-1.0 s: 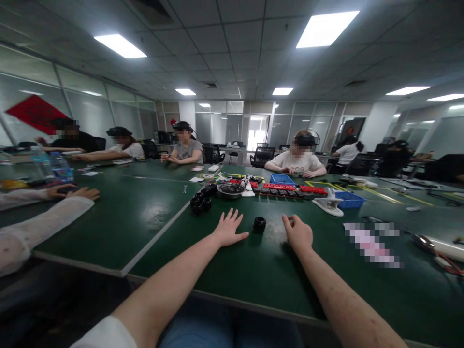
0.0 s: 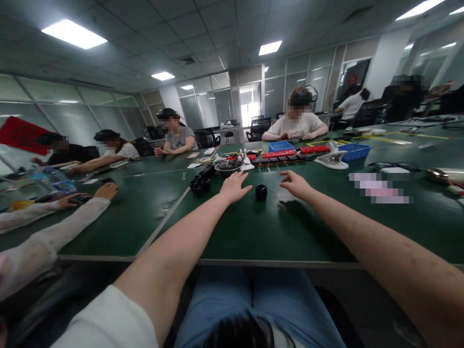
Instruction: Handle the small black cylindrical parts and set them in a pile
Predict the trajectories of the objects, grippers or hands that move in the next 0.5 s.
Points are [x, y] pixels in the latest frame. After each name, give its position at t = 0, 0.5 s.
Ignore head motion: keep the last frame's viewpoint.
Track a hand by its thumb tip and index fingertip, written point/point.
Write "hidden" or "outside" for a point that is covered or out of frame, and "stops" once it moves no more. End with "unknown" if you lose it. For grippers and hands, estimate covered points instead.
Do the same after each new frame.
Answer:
left hand: [253, 188]/[248, 174] [259, 192]/[264, 182]
right hand: [281, 185]/[280, 176] [263, 200]/[255, 190]

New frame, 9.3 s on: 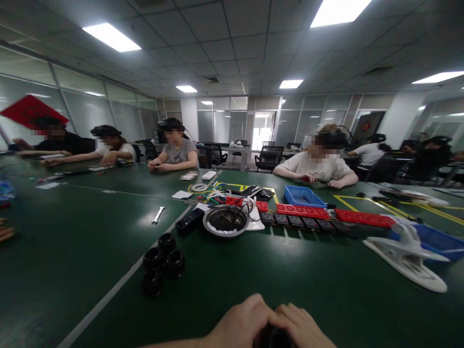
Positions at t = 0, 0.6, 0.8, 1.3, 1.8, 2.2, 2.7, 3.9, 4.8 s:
small black cylindrical part: [274, 339] [274, 334] [273, 339] [269, 343] outside [269, 343] outside outside outside
left hand: outside/[285, 331] outside/[280, 319] outside/[284, 326] outside/[277, 334] outside/[277, 335] outside/[271, 330] outside outside outside/[267, 336]
right hand: outside/[263, 329] outside/[275, 331] outside/[267, 320] outside/[272, 323] outside outside/[263, 332] outside outside outside

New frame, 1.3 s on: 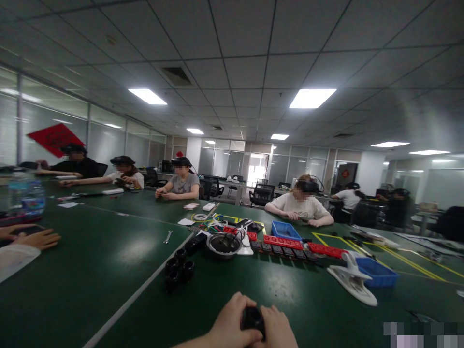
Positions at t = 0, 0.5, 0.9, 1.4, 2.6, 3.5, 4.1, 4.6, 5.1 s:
left hand: [257, 342]/[257, 310] [260, 345]/[257, 312] [255, 339]/[254, 308] [252, 346]/[262, 320] [256, 339]/[253, 316] [253, 337]/[251, 310] [256, 340]/[252, 315] [258, 341]/[259, 313] [256, 339]/[256, 311]
right hand: [260, 342]/[256, 314] [257, 340]/[252, 321] [252, 346]/[249, 315] outside/[254, 330] outside/[255, 329] [248, 345]/[254, 327] outside/[257, 331] outside/[253, 328] outside/[252, 323]

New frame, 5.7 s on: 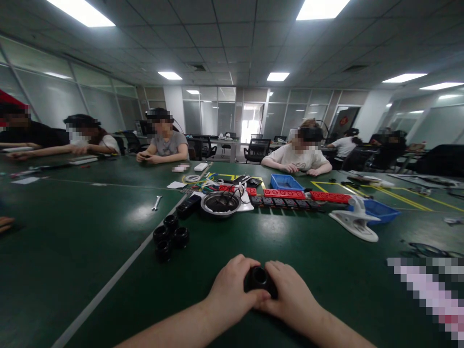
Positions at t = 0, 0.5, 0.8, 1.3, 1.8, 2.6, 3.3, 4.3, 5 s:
right hand: [257, 302]/[261, 283] [260, 296]/[263, 284] [262, 300]/[258, 285] [261, 302]/[255, 278] [259, 295]/[262, 283] [257, 298]/[256, 277] [255, 306]/[258, 276] [262, 312]/[255, 273] [263, 310]/[259, 282]

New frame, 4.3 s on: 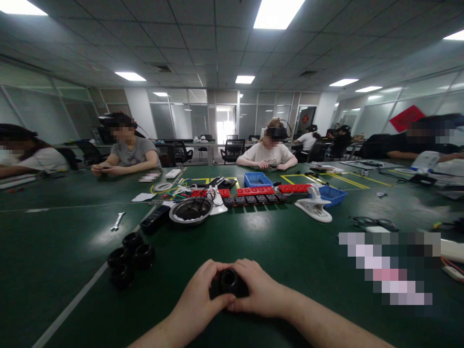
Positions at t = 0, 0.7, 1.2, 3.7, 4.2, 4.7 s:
left hand: [229, 294]/[232, 272] [232, 295]/[231, 273] [230, 294]/[230, 274] [230, 298]/[222, 258] [229, 300]/[231, 264] [234, 300]/[226, 266]
right hand: [230, 314]/[224, 276] [231, 312]/[228, 285] [225, 309]/[231, 280] unknown

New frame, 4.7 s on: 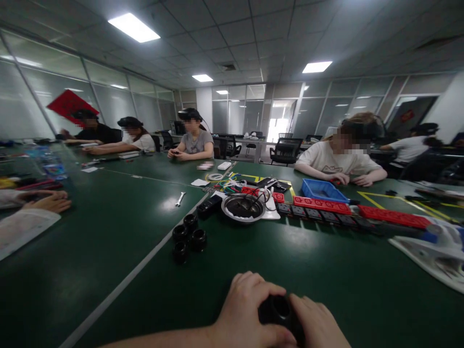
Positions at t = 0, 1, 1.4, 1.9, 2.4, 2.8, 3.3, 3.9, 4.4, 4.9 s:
small black cylindrical part: [278, 312] [301, 294] [302, 297] [302, 302] [302, 300] [300, 295] [300, 290] [299, 289] [301, 299] [297, 293]
left hand: outside/[286, 295] [314, 324]/[308, 288] [313, 324]/[302, 286] [313, 337]/[306, 296] [312, 329]/[309, 288] [312, 322]/[301, 289] [309, 313]/[302, 279] [312, 313]/[302, 279] [314, 335]/[313, 289] [308, 320]/[304, 285]
right hand: [284, 337]/[278, 316] [308, 324]/[294, 288] [302, 318]/[302, 299] [310, 334]/[298, 301] [308, 327]/[297, 297] [304, 316]/[294, 290] [305, 304]/[300, 292] [303, 304]/[302, 295] [309, 328]/[294, 296] [299, 317]/[294, 290]

